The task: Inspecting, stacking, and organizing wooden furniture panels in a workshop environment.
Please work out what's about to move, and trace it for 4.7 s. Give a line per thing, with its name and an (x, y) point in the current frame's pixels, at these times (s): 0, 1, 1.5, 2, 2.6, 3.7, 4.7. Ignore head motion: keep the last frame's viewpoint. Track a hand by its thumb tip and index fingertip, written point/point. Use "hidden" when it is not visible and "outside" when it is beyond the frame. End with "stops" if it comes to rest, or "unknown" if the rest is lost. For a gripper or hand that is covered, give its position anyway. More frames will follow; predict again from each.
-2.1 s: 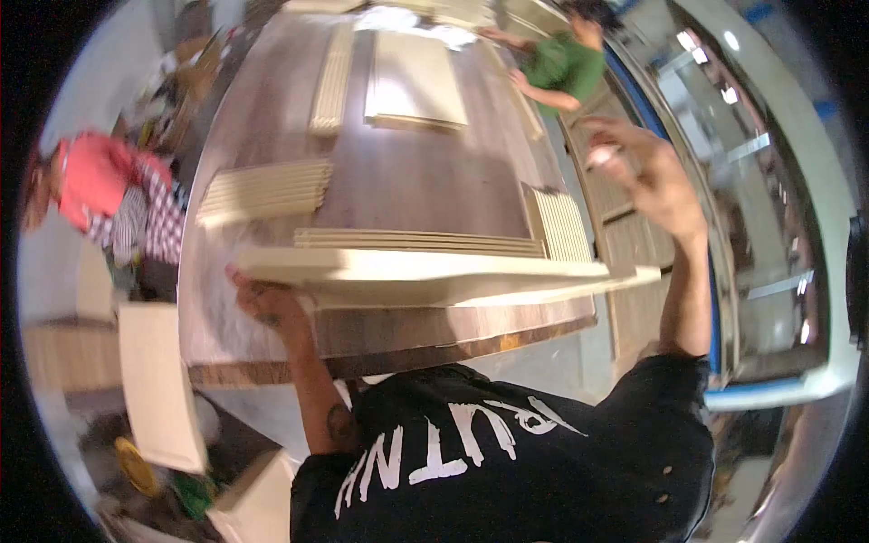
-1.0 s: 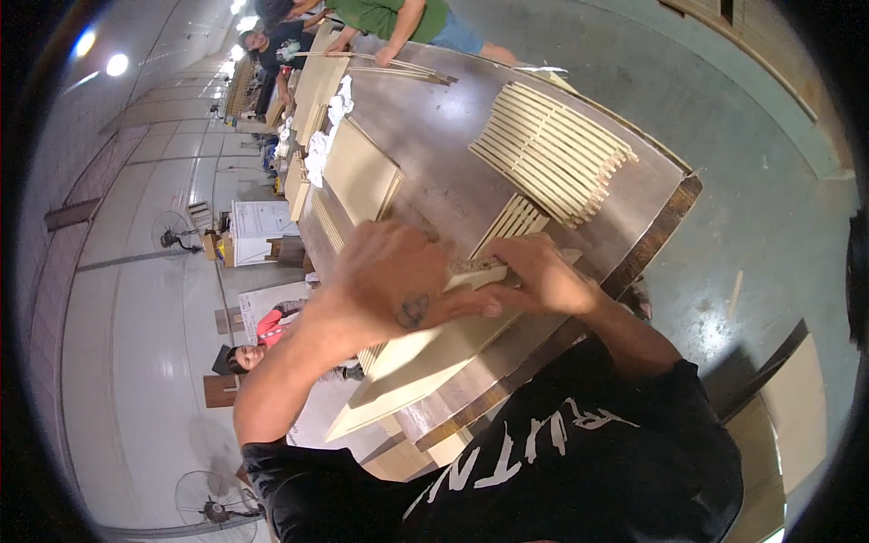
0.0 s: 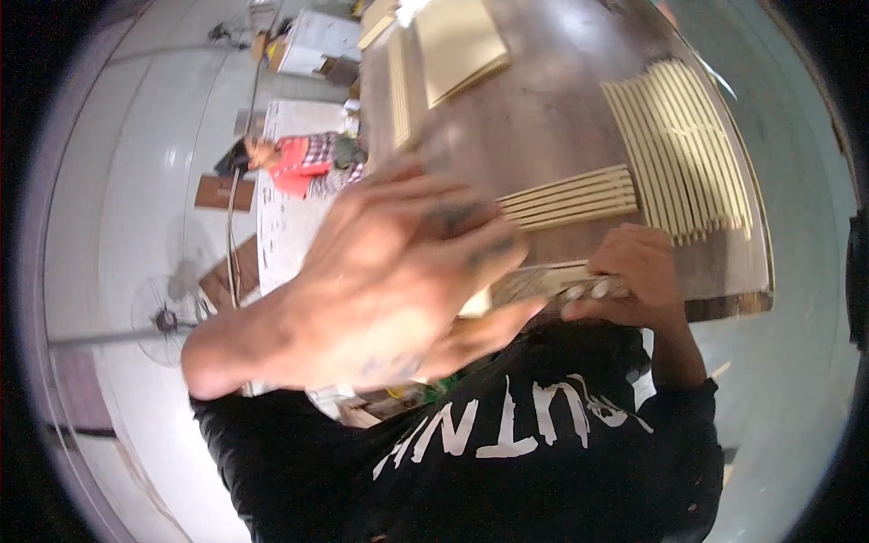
long grooved cream rail: hidden (441, 190) (440, 155) (437, 146) (443, 164) (448, 172) (426, 165)
U-shaped cream door frame: (543, 285) (395, 310) (402, 323) (404, 320) (408, 307) (407, 306) (418, 308)
left hand: (519, 299)/(480, 275) (288, 311)/(299, 292) (337, 280)/(362, 268) (338, 281)/(361, 269) (349, 276)/(362, 259) stops
right hand: (564, 315)/(593, 275) (377, 270)/(377, 225) (363, 267)/(366, 249) (342, 266)/(346, 248) (330, 276)/(326, 251) (377, 266)/(386, 235) (320, 274)/(323, 256)

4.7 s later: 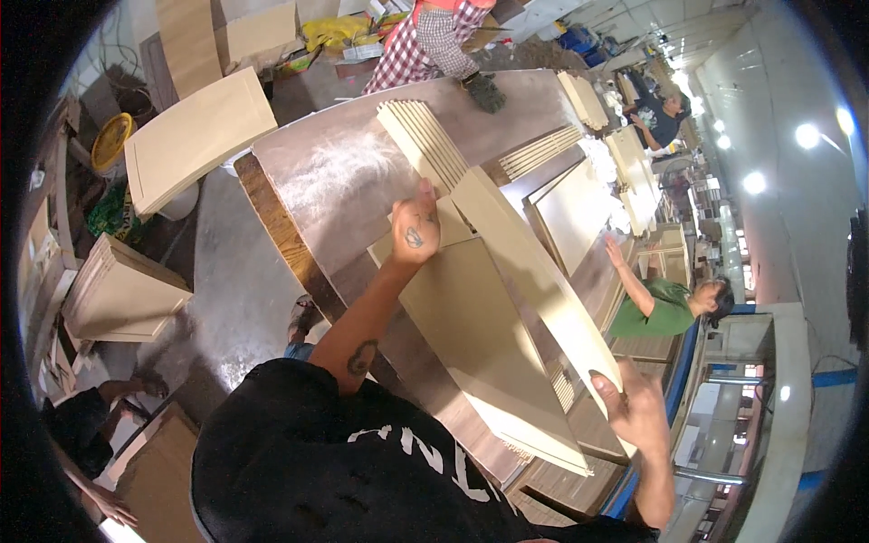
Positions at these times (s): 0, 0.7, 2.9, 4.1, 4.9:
long grooved cream rail: (540, 282) (539, 276) hidden (400, 344) hidden
U-shaped cream door frame: (445, 360) (448, 361) (441, 327) (486, 382) (466, 357)
left hand: (428, 185)/(434, 208) (439, 188)/(440, 213) (396, 218)/(412, 241) (336, 180)/(348, 198) (346, 145)/(364, 164)

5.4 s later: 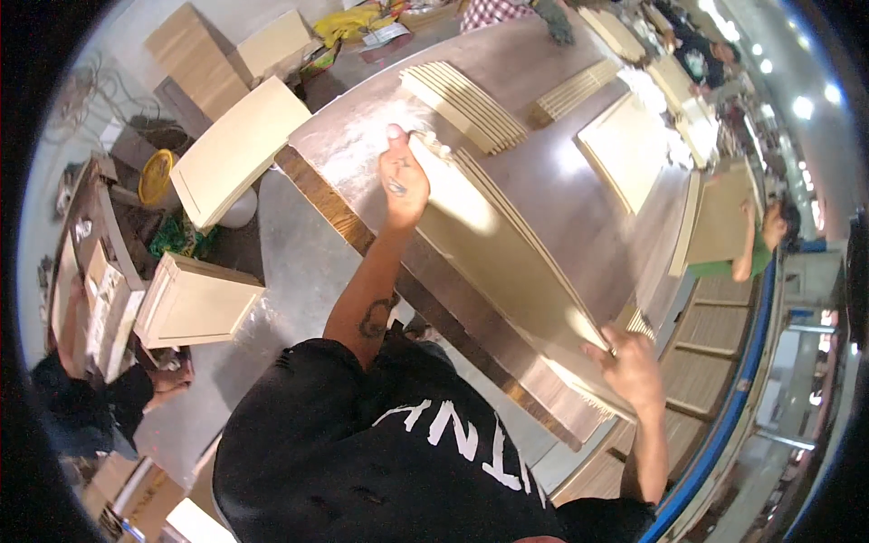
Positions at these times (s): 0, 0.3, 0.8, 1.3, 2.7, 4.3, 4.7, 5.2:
flat cream panel: (509, 278) (521, 271) (648, 230) (760, 436) (440, 336) (459, 337) hidden hidden
U-shaped cream door frame: (478, 299) (469, 308) (498, 297) (487, 307) (479, 245) (485, 265) (477, 266) (495, 301)
left hand: (393, 131)/(425, 145) (397, 135)/(420, 160) (377, 139)/(388, 125) (389, 115)/(378, 106) (402, 50)/(412, 54) (425, 69)/(437, 71) (381, 90)/(381, 75) (374, 132)/(397, 142)
right hand: (587, 349)/(600, 337) (601, 351)/(606, 347) (747, 415)/(757, 395) unknown

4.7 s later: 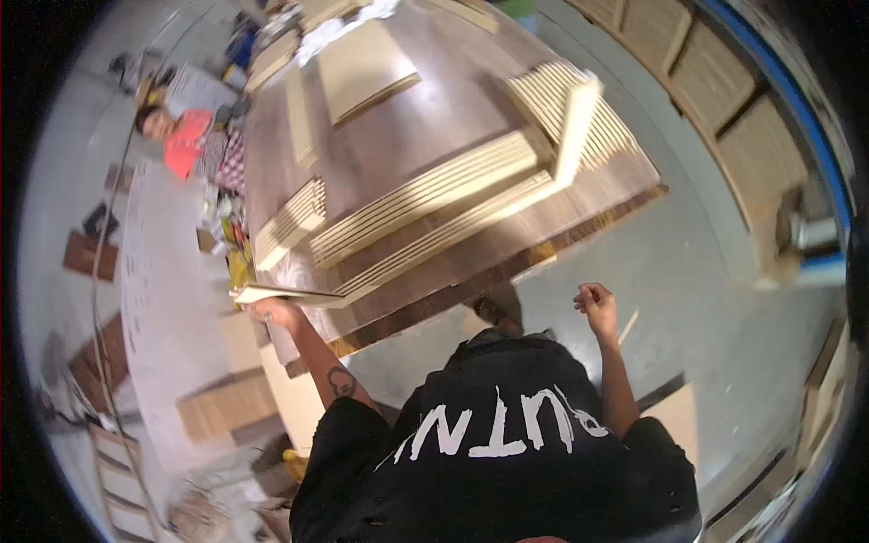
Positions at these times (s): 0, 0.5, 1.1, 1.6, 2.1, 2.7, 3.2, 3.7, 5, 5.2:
flat cream panel: (364, 68) (364, 68) (364, 68) (364, 68) (364, 68) (393, 73) (387, 95) (383, 46) (351, 113) (352, 112)
U-shaped cream door frame: (448, 238) (418, 253) (446, 246) (429, 237) (413, 249) (411, 240) (409, 258) (393, 276) (448, 239) (448, 237)
left hand: (277, 274)/(269, 270) (277, 297)/(300, 280) (292, 304)/(307, 287) (267, 303)/(289, 283) (283, 334)/(302, 314) (276, 321)/(300, 309) (304, 331)/(299, 319) (282, 291)/(310, 277) (258, 296)/(278, 278) (256, 292)/(279, 272)
right hand: (595, 293)/(592, 296) (453, 167)/(469, 180) (534, 219)/(554, 231) (544, 200)/(559, 204) (403, 117)/(407, 94) (432, 87)/(442, 72) (453, 107)/(450, 94) (510, 89)/(514, 60) (299, 56)/(290, 43) (295, 74)/(290, 54)

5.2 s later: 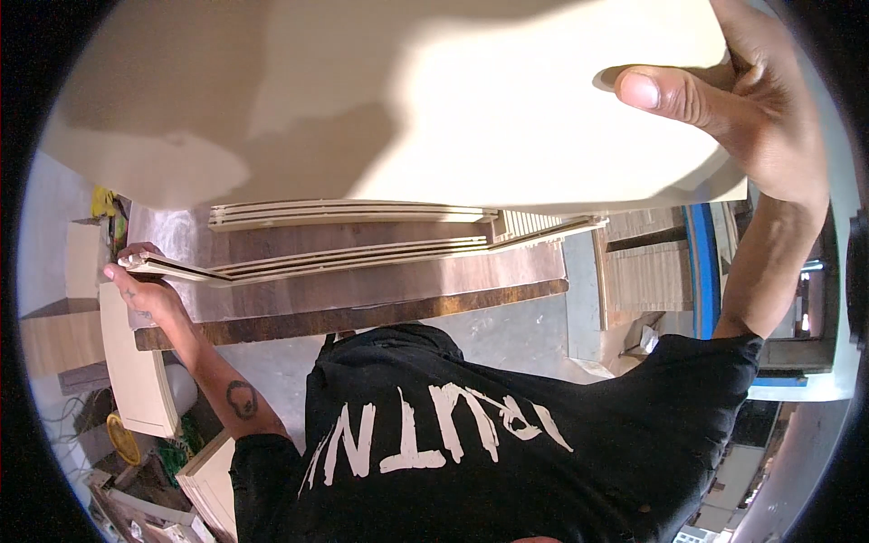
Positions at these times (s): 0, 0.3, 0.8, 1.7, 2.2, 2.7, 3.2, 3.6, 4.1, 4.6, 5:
flat cream panel: (407, 98) (410, 100) (405, 102) (302, 128) (303, 134) (315, 133) (304, 137) (291, 148) (311, 143) (296, 193) (299, 197)
U-shaped cream door frame: (358, 265) (356, 264) (355, 264) (340, 267) (298, 298) stops
left hand: (106, 271)/(138, 245) (105, 272)/(133, 247) (106, 268)/(130, 245) (123, 276)/(125, 257) (125, 256)/(151, 268) (124, 250)/(150, 263) (120, 254)/(149, 266) (122, 256)/(152, 263) (122, 262)/(158, 252) (117, 272)/(153, 266) (119, 267)/(155, 265)
right hand: (613, 91)/(562, 8) (598, 71)/(530, 0) (619, 83)/outside (573, 105)/outside (518, 121)/(477, 35) (517, 121)/(480, 47) (492, 131)/(479, 72) (474, 144)/(465, 80) (483, 169)/(470, 97) (421, 194)/(422, 139) (431, 190)/(428, 143)

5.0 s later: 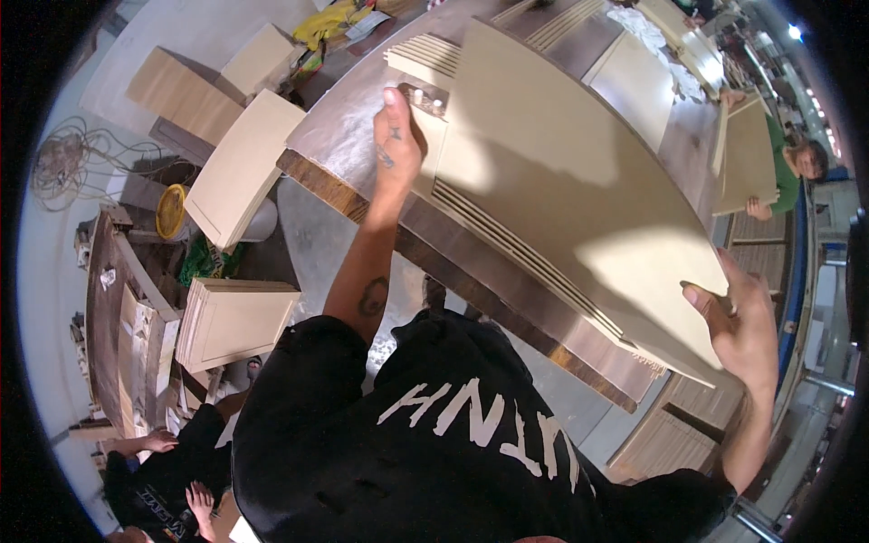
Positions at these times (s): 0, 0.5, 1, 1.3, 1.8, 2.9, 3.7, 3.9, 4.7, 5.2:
flat cream panel: (577, 197) (548, 210) (533, 217) (539, 214) (545, 239) (550, 239) (571, 242) (569, 233) (576, 225) (645, 288)
U-shaped cream door frame: (520, 263) (506, 252) (502, 252) (511, 247) (534, 263) (536, 260) (546, 269) (545, 266) (611, 303) (611, 303)
left hand: (387, 88)/(411, 121) (402, 88)/(429, 104) (440, 99)/(433, 99) (473, 101)/(435, 91) (454, 104)/(432, 93) (439, 104)/(421, 92) (444, 97)/(419, 93) (450, 90)/(422, 86) (644, 289)/(671, 256) (630, 264)/(638, 242)
right hand: (694, 292)/(705, 259) (646, 280)/(658, 249) (621, 274)/(629, 247) (628, 281)/(638, 251) (670, 334)/(678, 327) (658, 325)/(687, 316) (656, 317)/(688, 308) (656, 308)/(688, 301) (659, 313)/(688, 309) (619, 344)/(638, 339)

